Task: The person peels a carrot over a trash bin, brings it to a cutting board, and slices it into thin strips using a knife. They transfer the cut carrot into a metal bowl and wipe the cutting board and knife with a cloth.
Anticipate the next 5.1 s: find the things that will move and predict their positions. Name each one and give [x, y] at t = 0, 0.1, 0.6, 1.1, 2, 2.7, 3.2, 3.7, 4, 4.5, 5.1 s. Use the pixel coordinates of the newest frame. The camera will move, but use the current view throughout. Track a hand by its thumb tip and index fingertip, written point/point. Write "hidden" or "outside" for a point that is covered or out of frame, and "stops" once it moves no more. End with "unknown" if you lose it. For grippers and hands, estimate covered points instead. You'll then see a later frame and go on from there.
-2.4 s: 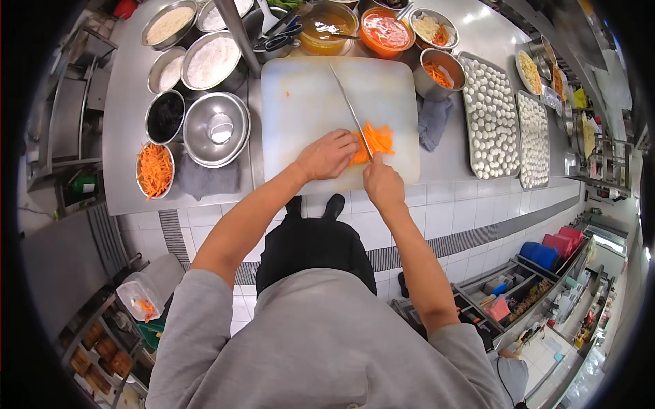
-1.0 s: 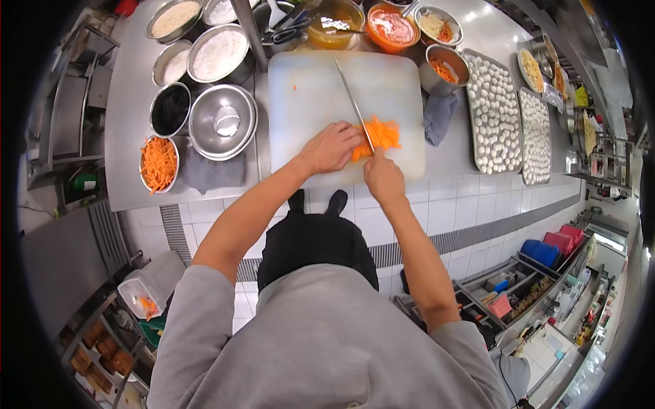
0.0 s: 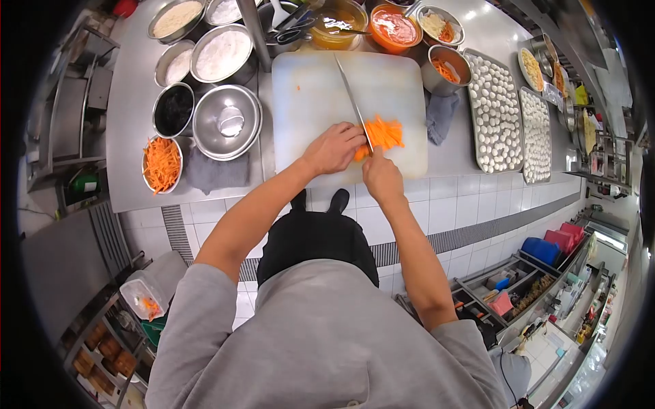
chef's knife with yellow handle: [356, 108] [358, 110] [358, 109] [355, 110] [354, 115] [353, 116] [348, 110] stops
left hand: [352, 147]/[365, 138] [352, 147]/[364, 138] [347, 148]/[354, 142] [347, 149]/[355, 142] [348, 148]/[356, 141] [332, 151]/[341, 146] [332, 151]/[342, 146] [333, 151]/[344, 146] [334, 151]/[346, 144] [328, 156]/[335, 142] [327, 148]/[338, 143]
right hand: [369, 157]/[377, 154] [371, 158]/[379, 155] [371, 160]/[378, 157] [367, 162]/[375, 160] [366, 166]/[375, 164] [363, 164]/[370, 163] [360, 161]/[368, 160] [355, 163]/[362, 162] [351, 162]/[358, 162] [352, 161]/[359, 160] [363, 163]/[367, 162]

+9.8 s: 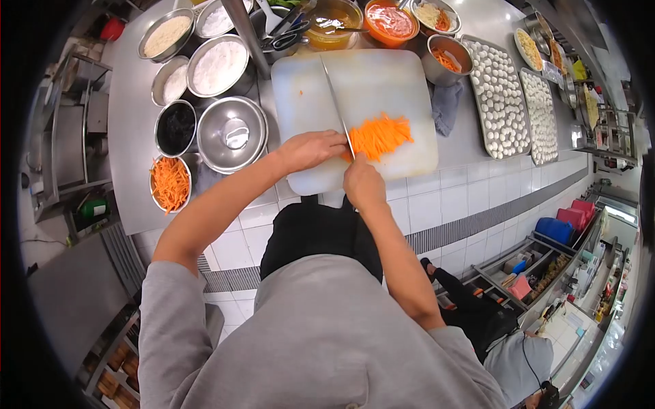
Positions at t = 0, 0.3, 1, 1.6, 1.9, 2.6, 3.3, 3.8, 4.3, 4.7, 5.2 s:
chef's knife with yellow handle: [340, 112] [339, 111] [335, 110] [333, 108] [331, 108] [329, 107] [355, 136] [411, 111] [401, 107] [393, 88] [393, 88]
left hand: [331, 153]/[342, 150] [331, 153]/[343, 151] [323, 149]/[339, 148] [321, 148]/[334, 147] [318, 149]/[328, 146] [321, 147]/[332, 145] [382, 132]/[374, 126] [345, 120]/[336, 116] [360, 133]/[339, 122] [366, 133]/[345, 121] [363, 117]/[361, 108]
right hand: [354, 167]/[359, 165] [354, 166]/[359, 164] [346, 162]/[353, 160] [343, 162]/[349, 161] [338, 159]/[345, 157] [339, 152]/[348, 148] [379, 169]/[395, 157] [434, 141]/[438, 132] [424, 136]/[428, 125] [398, 128]/[394, 112] [374, 118]/[365, 109]

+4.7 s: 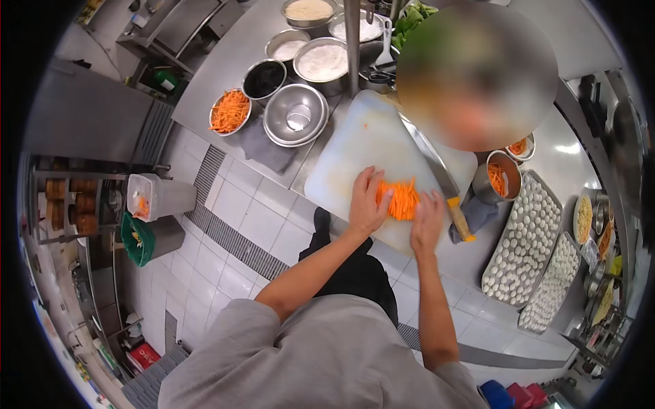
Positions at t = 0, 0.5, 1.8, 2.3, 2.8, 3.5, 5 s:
pile of carrot strips: [399, 199] [393, 191] [475, 164] stops
deep metal pot with carrot strips: [498, 177] [498, 177] [498, 177] [498, 177] [501, 178] [478, 163] [478, 163]
left hand: [389, 189]/[381, 169] [396, 176]/[401, 169] [508, 155]/[508, 157] [512, 165]/[512, 160] [507, 174]/[517, 163] [365, 128]/[368, 123] [377, 199]/[382, 183]
right hand: [418, 205]/[424, 191] [404, 182]/[403, 172] [524, 168]/[518, 160] [514, 178]/[519, 172] [517, 186]/[519, 185] [509, 170]/[506, 181] [457, 226]/[464, 198]

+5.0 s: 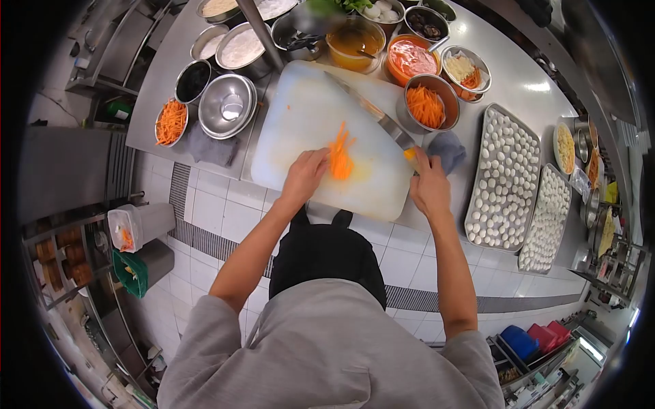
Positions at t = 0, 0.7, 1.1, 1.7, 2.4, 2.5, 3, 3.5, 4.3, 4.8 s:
chef's knife with yellow handle: [389, 126] [374, 212] [339, 205] [450, 172] [393, 232] [376, 211] [353, 165] stops
pile of carrot strips: [425, 106] [425, 106] [425, 106] [425, 106] [425, 106] [425, 106] [425, 106] [425, 106] [442, 124] [510, 53]
deep metal pot with carrot strips: [428, 104] [428, 104] [428, 104] [428, 104] [428, 104] [428, 104] [428, 104] [428, 104] [447, 126] [509, 53]
shallow metal bowl heaped with carrot strips: [171, 122] [171, 122] [171, 122] [171, 122] [171, 122] [171, 122] [171, 122] [171, 122] [173, 157] [252, 195]
left hand: [326, 167]/[327, 148] [356, 158]/[354, 135] [347, 148]/[348, 128] [435, 84]/[434, 75] [428, 89]/[426, 88] [429, 89]/[428, 87] [427, 84]/[418, 81] [191, 155]/[197, 161] [167, 177]/[162, 179] [237, 225]/[227, 221]
right hand: [419, 176]/[418, 144] [379, 254]/[375, 246] [346, 236]/[345, 228] [452, 216]/[442, 207] [405, 271]/[415, 261] [395, 253]/[407, 241] [398, 150]/[396, 136] [398, 140]/[399, 140] [478, 144]/[471, 150] [526, 63]/[524, 69]

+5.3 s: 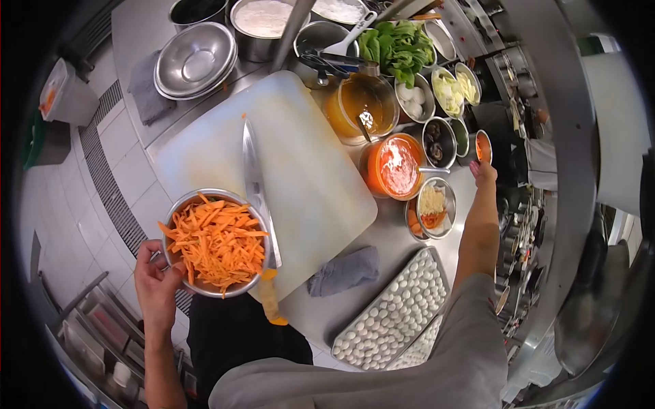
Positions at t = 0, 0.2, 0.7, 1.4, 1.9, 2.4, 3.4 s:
chef's knife with yellow handle: [260, 210] [260, 210] [260, 210] [260, 210] [244, 235] [120, 281] [106, 254]
pile of carrot strips: [481, 149] [476, 125] [476, 125] hidden hidden hidden hidden
deep metal pot with carrot strips: [480, 148] [476, 125] [476, 125] hidden hidden hidden hidden
shallow metal bowl heaped with carrot strips: [216, 243] [254, 229] [440, 226] [480, 124] [485, 130] stops
blue-grey cloth: [344, 271] [344, 271] [344, 271] [344, 271] [340, 273] [277, 132] [195, 112]
left hand: [177, 259]/[165, 243] [212, 248]/[199, 231] [419, 232]/[405, 214] [265, 285]/[254, 273] [244, 291]/[227, 264] [130, 334]/[124, 316] [113, 302]/[107, 286]
right hand: [480, 157]/[478, 157] [481, 147]/[479, 154] [463, 231]/[451, 225] [487, 130]/[480, 131] [343, 273]/[361, 257] [279, 129]/[289, 114] [199, 102]/[221, 80]

